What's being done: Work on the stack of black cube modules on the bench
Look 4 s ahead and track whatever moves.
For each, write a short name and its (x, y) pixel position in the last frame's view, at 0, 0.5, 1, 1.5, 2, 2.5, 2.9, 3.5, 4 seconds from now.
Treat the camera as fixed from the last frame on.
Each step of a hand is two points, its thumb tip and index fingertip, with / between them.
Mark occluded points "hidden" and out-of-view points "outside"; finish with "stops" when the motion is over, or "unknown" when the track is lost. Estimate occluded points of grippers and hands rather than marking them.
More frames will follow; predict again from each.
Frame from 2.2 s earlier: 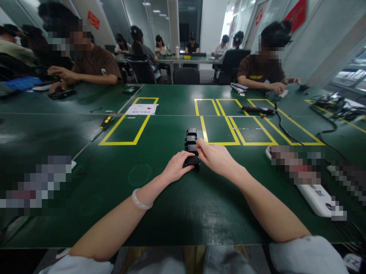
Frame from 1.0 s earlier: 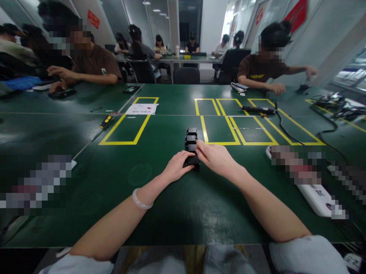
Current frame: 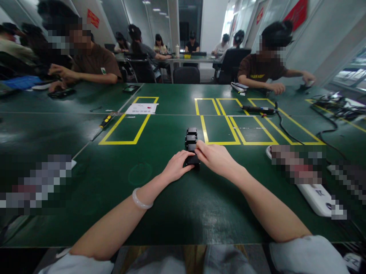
right hand: (196, 151)/(198, 152) (199, 150)/(198, 150) (195, 151)/(198, 152) (198, 150)/(199, 149) (201, 147)/(201, 146) stops

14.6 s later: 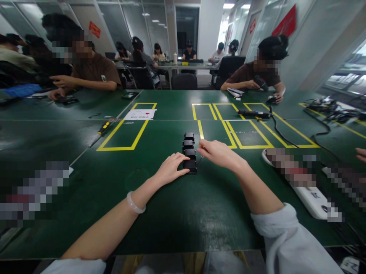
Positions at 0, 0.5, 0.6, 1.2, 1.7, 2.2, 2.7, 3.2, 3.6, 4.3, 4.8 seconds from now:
right hand: (199, 150)/(201, 151) (198, 154)/(200, 153) (198, 155)/(199, 154) (197, 156)/(196, 154) stops

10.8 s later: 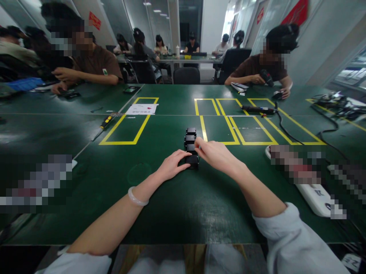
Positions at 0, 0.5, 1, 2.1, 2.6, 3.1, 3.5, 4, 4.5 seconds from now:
left hand: (190, 165)/(192, 156) (190, 164)/(193, 155) (190, 164)/(193, 155) (189, 165)/(193, 154) (190, 163)/(188, 157) (320, 240)/(314, 242) (335, 230)/(320, 234) (293, 185)/(288, 190) (273, 171)/(272, 174)

